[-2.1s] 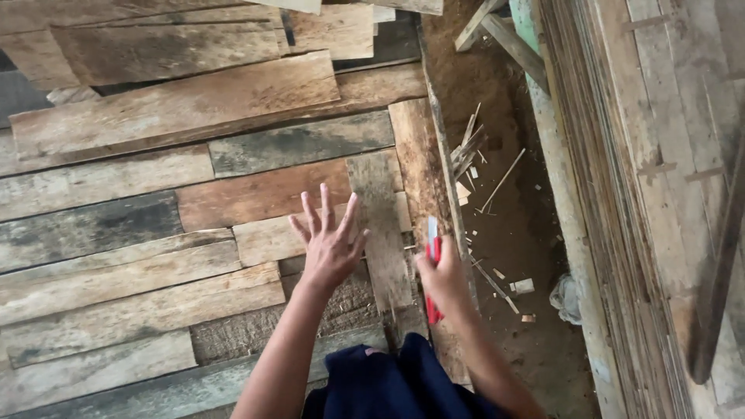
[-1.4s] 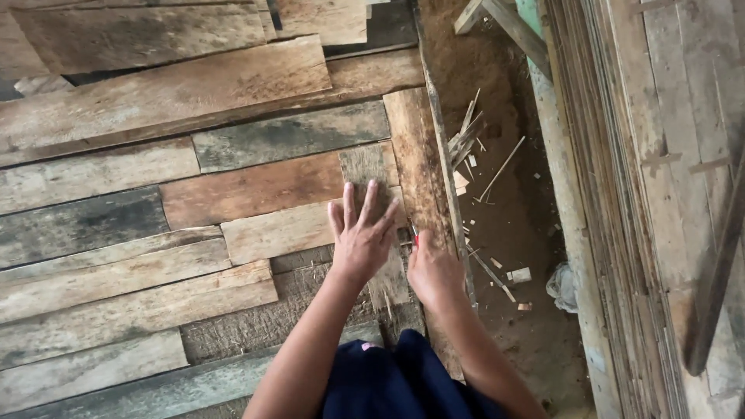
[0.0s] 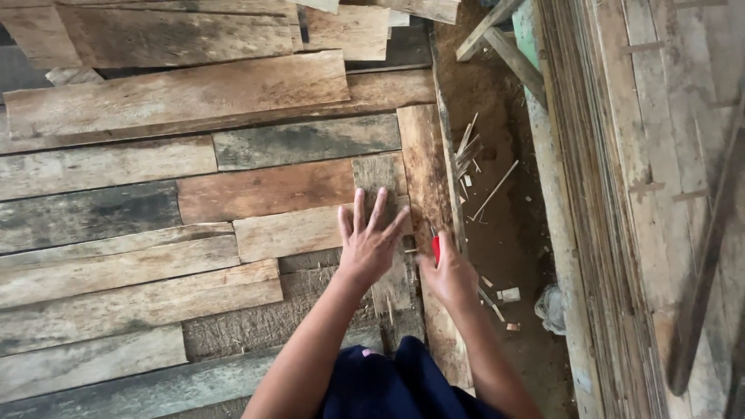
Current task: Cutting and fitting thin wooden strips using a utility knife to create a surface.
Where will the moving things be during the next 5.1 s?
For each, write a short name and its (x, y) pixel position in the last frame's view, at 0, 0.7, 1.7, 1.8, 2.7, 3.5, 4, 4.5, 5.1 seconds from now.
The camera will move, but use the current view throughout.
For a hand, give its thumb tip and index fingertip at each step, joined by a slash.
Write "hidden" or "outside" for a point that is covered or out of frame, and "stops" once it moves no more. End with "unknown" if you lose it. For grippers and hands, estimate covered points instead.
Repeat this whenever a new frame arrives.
red utility knife: (436, 249) (424, 256) (472, 285) (455, 304) (479, 277) (469, 216) (389, 295) (396, 293) (393, 318)
short gray wooden strip: (384, 230) (384, 232) (414, 250) (384, 292) (367, 289) (350, 227) (333, 220) stops
left hand: (399, 233)/(407, 209) (397, 237)/(405, 209) (382, 293)/(361, 247) (361, 302)/(350, 269) (339, 334)/(335, 312) (322, 275)/(325, 265) (404, 401)/(413, 394) outside (272, 364)/(223, 350)
right hand: (423, 259)/(434, 239) (419, 261)/(426, 253) (450, 288)/(450, 269) (434, 315)/(430, 298) (460, 271)/(466, 264) (448, 207)/(449, 201) (386, 300)/(375, 268) (386, 305)/(396, 304) (380, 341)/(378, 309)

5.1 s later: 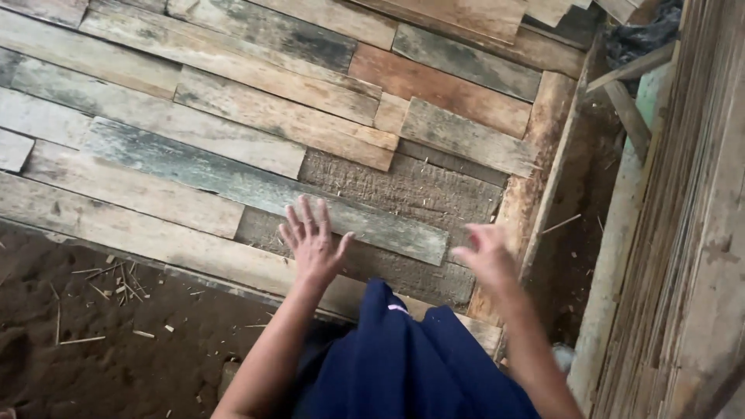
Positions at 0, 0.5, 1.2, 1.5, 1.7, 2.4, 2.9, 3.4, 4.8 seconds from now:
red utility knife: (475, 242) (447, 249) (448, 257) (470, 184) (477, 108) (464, 7) (561, 78) (552, 232) (507, 181)
long tan wooden strip: (436, 7) (436, 7) (436, 7) (436, 7) (436, 7) outside outside (539, 187) (500, 192)
left hand: (351, 235)/(322, 201) (352, 234)/(323, 203) (352, 247)/(323, 211) (380, 231)/(374, 194) (409, 213)/(425, 182) (428, 169)/(443, 147) (436, 142)/(437, 129) (419, 193)/(407, 177) (457, 186)/(461, 194)
right hand: (453, 257)/(465, 230) (432, 260)/(443, 229) (439, 264)/(446, 239) (465, 187)/(467, 177) (470, 117)/(476, 98) outside (557, 57)/(558, 58) (559, 207)/(563, 213) (495, 187)/(491, 178)

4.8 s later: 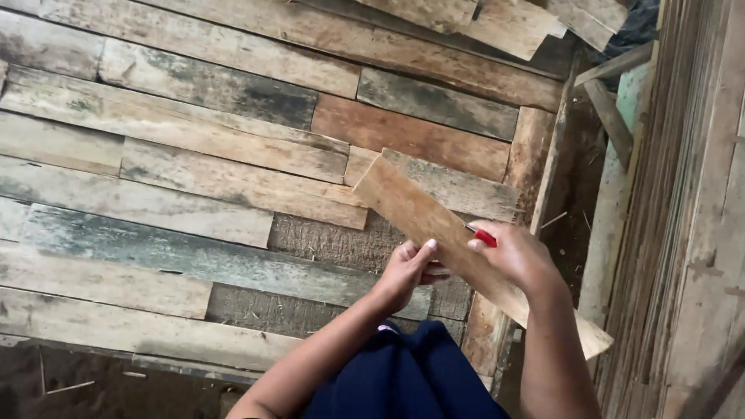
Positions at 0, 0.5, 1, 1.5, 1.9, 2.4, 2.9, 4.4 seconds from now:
red utility knife: (487, 239) (490, 305) (520, 282) (506, 284) (505, 289) (505, 291) (509, 297) (508, 301)
long tan wooden strip: (480, 256) (478, 237) (512, 241) (497, 243) (496, 247) (495, 247) (487, 251) (489, 256)
left hand: (433, 243)/(438, 247) (417, 239)/(424, 245) (426, 275)/(440, 254) (417, 262)/(427, 234) (411, 259)/(430, 236) (406, 260)/(430, 235) (426, 259)/(430, 235) (424, 268)/(432, 242)
right hand: (474, 248)/(469, 233) (483, 279)/(477, 296) (525, 257)/(528, 262) (509, 261)/(511, 263) (509, 267)/(512, 268) (509, 269)/(511, 271) (510, 275)/(509, 282) (506, 277)/(505, 285)

